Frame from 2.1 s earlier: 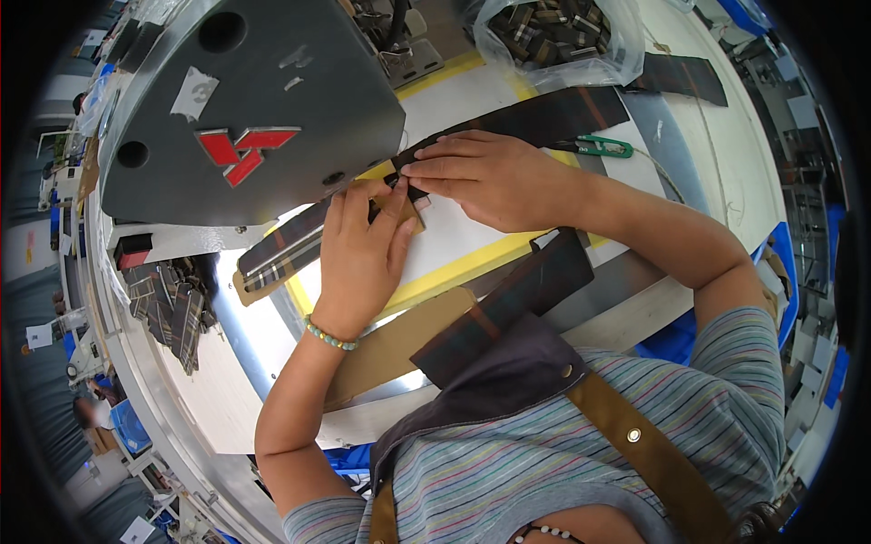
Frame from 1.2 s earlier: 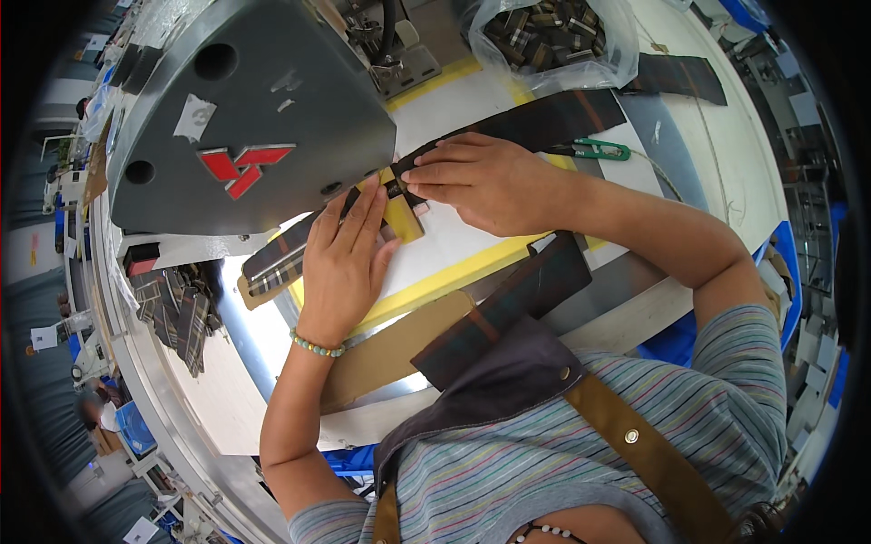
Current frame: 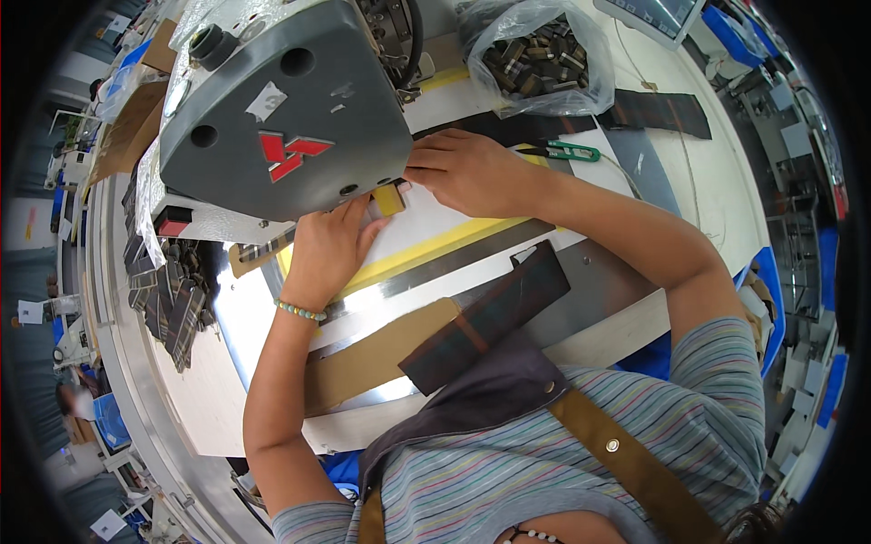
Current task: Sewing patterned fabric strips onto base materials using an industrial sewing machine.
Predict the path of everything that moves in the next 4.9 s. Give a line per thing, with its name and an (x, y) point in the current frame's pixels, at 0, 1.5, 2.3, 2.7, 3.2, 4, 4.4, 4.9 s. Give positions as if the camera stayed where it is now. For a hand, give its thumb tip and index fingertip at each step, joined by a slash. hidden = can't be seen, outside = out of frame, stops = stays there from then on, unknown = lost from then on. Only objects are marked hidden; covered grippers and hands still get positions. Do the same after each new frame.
long plaid strip with zipper panel: (401, 177) (404, 190) (363, 201) (358, 205) (357, 208) (360, 199) (355, 203) (362, 200)
short dark plaid fabric strip: (486, 317) (486, 317) (486, 317) (495, 327) (477, 325) (397, 269) (385, 268) (385, 268)
left hand: (381, 228)/(367, 185) (377, 233)/(374, 191) (398, 276)/(390, 234) (464, 358)/(460, 326) (430, 328)/(434, 315) (352, 306)/(377, 281) (351, 252)/(350, 223) (361, 230)/(355, 204)
right hand: (435, 189)/(410, 176) (430, 210)/(413, 180) (431, 199)/(415, 175) (431, 199)/(413, 178) (435, 198)/(414, 180) (442, 190)/(418, 176) (430, 202)/(409, 180) (426, 208)/(410, 175)

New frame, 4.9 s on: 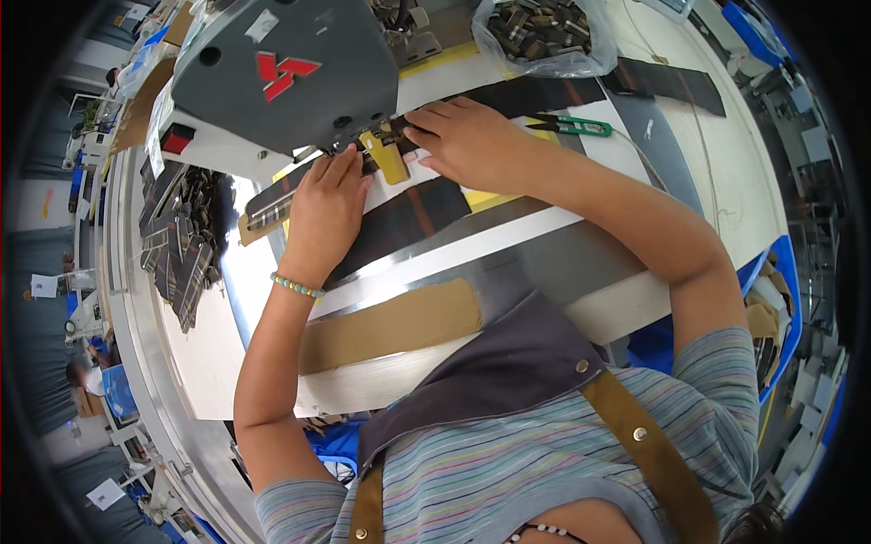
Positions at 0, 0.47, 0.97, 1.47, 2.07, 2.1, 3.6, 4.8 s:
long plaid strip with zipper panel: (365, 155) (363, 155) (365, 157) (368, 161) (369, 161) (369, 160) (434, 253) (427, 246)
short dark plaid fabric strip: (388, 226) (388, 226) (388, 271) (389, 284) stops
green thread snips: (573, 125) (573, 125) (573, 125) (573, 125) (573, 125) (573, 125) (573, 125) (426, 175)
left hand: (364, 184)/(358, 159) (367, 184)/(357, 154) (398, 223)/(359, 157) (359, 197)/(355, 163) (366, 196)/(359, 162) (365, 196)/(359, 162) (406, 249)/(416, 208) (382, 249)/(417, 198)
right hand: (429, 164)/(413, 133) (433, 161)/(417, 129) (437, 167)/(417, 131) (435, 170)/(417, 135) (437, 170)/(420, 136) (437, 170)/(419, 135) (498, 242)/(498, 213) (439, 186)/(439, 171)

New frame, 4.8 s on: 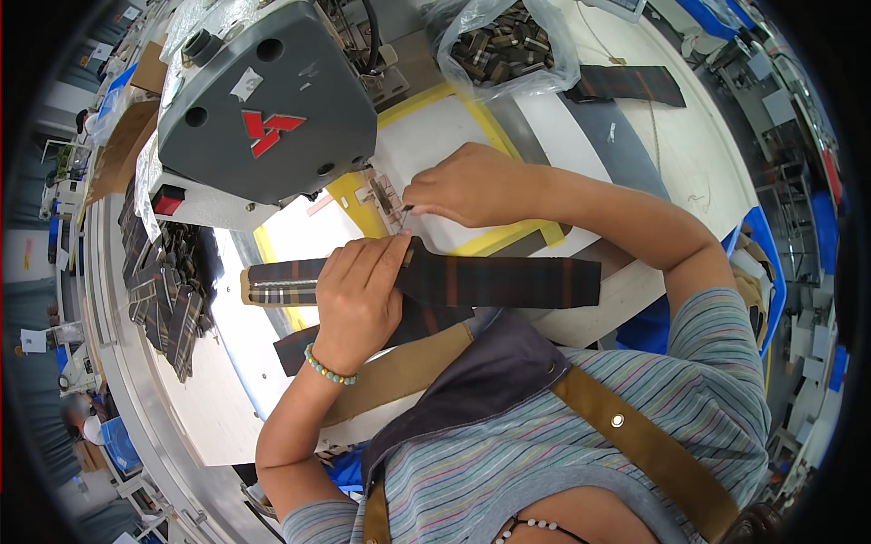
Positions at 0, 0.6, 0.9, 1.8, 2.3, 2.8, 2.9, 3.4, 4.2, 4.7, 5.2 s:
long plaid strip with zipper panel: (419, 276) (389, 438) (341, 374) (323, 271) (323, 238) (327, 234) (328, 234) (329, 233) (323, 234) (316, 238) (330, 231)
green thread snips: (410, 208) (507, 126) stops
left hand: (376, 283)/(405, 232) (337, 475)/(325, 453) (143, 477)/(140, 422) (329, 268)/(306, 259) (328, 217)/(323, 210) (330, 216)/(326, 206) (331, 216)/(327, 207) (330, 217)/(321, 210) (310, 228)/(305, 218) (304, 218)/(304, 216) (326, 215)/(323, 208)
right hand: (422, 215)/(420, 200) (299, 300)/(283, 335) (403, 365)/(393, 365) (393, 250)/(394, 246) (418, 195)/(390, 164) (428, 154)/(417, 139) (426, 162)/(417, 152) (426, 225)/(397, 210) (428, 229)/(398, 213) (424, 212)/(399, 199) (424, 215)/(399, 204)

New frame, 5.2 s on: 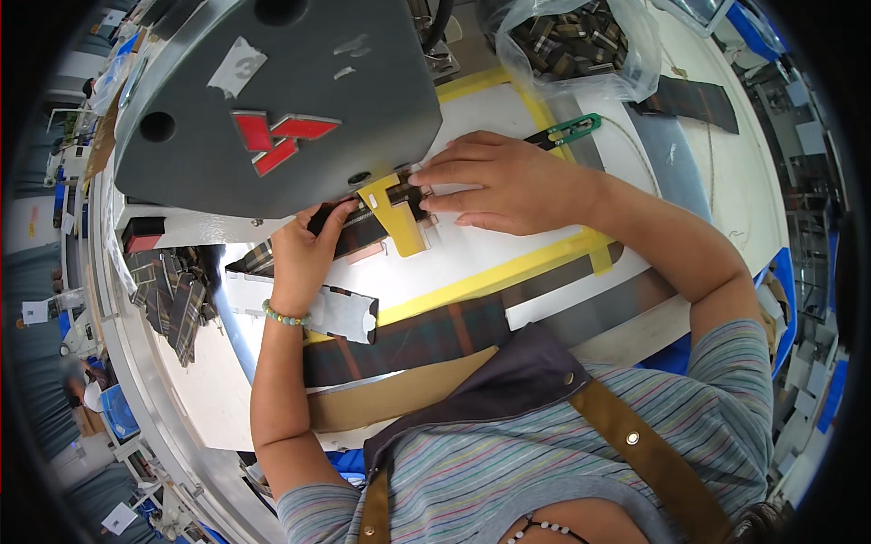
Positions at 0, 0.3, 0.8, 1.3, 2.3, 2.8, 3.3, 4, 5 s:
long plaid strip with zipper panel: (351, 228) (351, 228) (354, 224) (338, 225) (343, 225) (344, 225) (343, 226) (339, 223) (315, 231)
left hand: (347, 207)/(342, 198) (347, 204)/(340, 193) (337, 219)/(331, 200) (361, 256)/(353, 218) (367, 263)/(358, 218) (369, 264)/(360, 218) (368, 262)/(359, 217) (372, 259)/(361, 214) (367, 258)/(353, 220)
right hand: (461, 220)/(434, 205) (461, 222)/(432, 205) (463, 223)/(433, 203) (461, 225)/(432, 206) (463, 214)/(435, 194) (459, 224)/(434, 204) (457, 228)/(431, 206) (460, 225)/(435, 204) (559, 101)/(554, 98)

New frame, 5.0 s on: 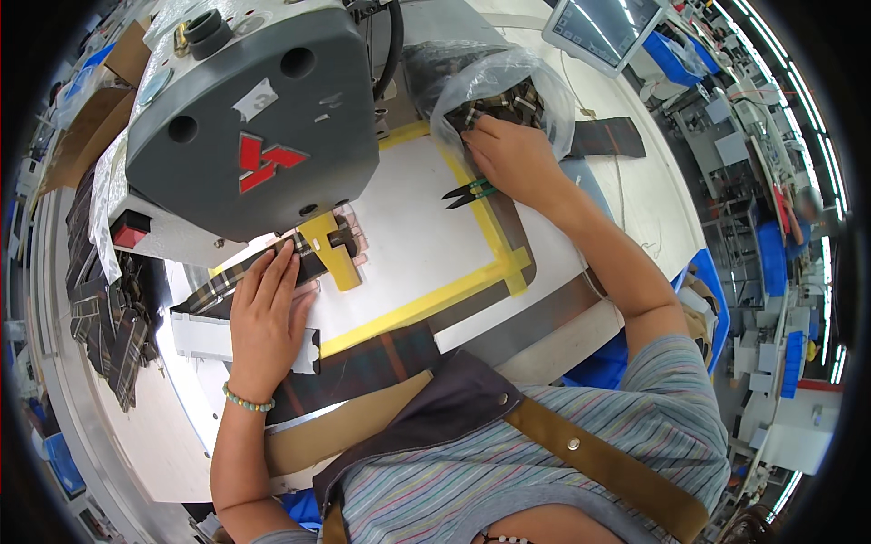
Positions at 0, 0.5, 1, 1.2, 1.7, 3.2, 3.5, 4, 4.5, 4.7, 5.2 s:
long plaid strip with zipper panel: (259, 268) (260, 279) (242, 279) (242, 282) (244, 282) (249, 280) (246, 281) (242, 265) (239, 265) (238, 266) (244, 276)
small plaid fabric tab: (471, 125) (368, 303) (325, 245) (323, 242) (324, 238) (336, 238) (339, 240) (344, 218) stops
left hand: (304, 296)/(292, 259) (363, 299)/(374, 276) (311, 265)/(304, 248) (329, 281)/(326, 251) (347, 294)/(333, 245) (345, 294)/(331, 245) (346, 290)/(332, 244) (343, 264)/(329, 218) (344, 260)/(329, 217) (344, 257)/(326, 215) (349, 284)/(331, 239)
right hand: (477, 148)/(473, 146) (423, 298)/(406, 287) (375, 245)/(358, 235) (371, 239)/(356, 230) (366, 246)/(361, 235) (381, 252)/(361, 230) (365, 217)/(339, 196) (386, 216)/(366, 183) (386, 211)/(368, 179) (385, 205)/(367, 175) (391, 224)/(372, 196)

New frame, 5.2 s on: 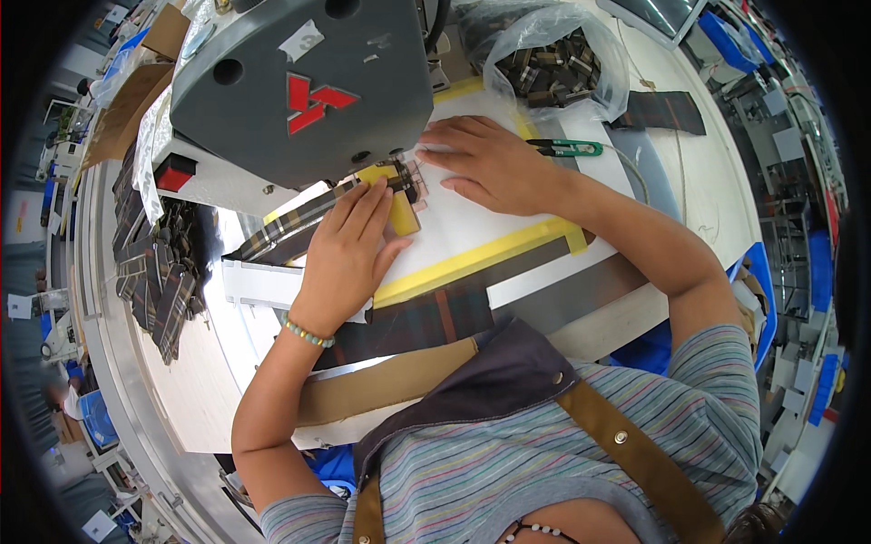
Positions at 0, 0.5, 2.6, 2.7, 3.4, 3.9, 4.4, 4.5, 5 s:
long plaid strip with zipper panel: (294, 228) (309, 231) (408, 197) (409, 197) (413, 195) (402, 211) (397, 207) (397, 205) (389, 202)
left hand: (401, 241)/(385, 196) (302, 303)/(290, 276) (414, 236)/(411, 202) (415, 236)/(411, 201) (411, 233)/(411, 195) (406, 229)/(403, 194) (394, 225)/(388, 192) (394, 226)/(388, 192) (386, 214)/(383, 179)
right hand: (447, 184)/(428, 155) (452, 186)/(431, 162) (427, 170)/(433, 172) (427, 169)/(433, 171) (472, 142)/(439, 140) (465, 191)/(427, 200) (464, 193)/(425, 201) (463, 192)/(424, 199) (457, 179)/(419, 183)

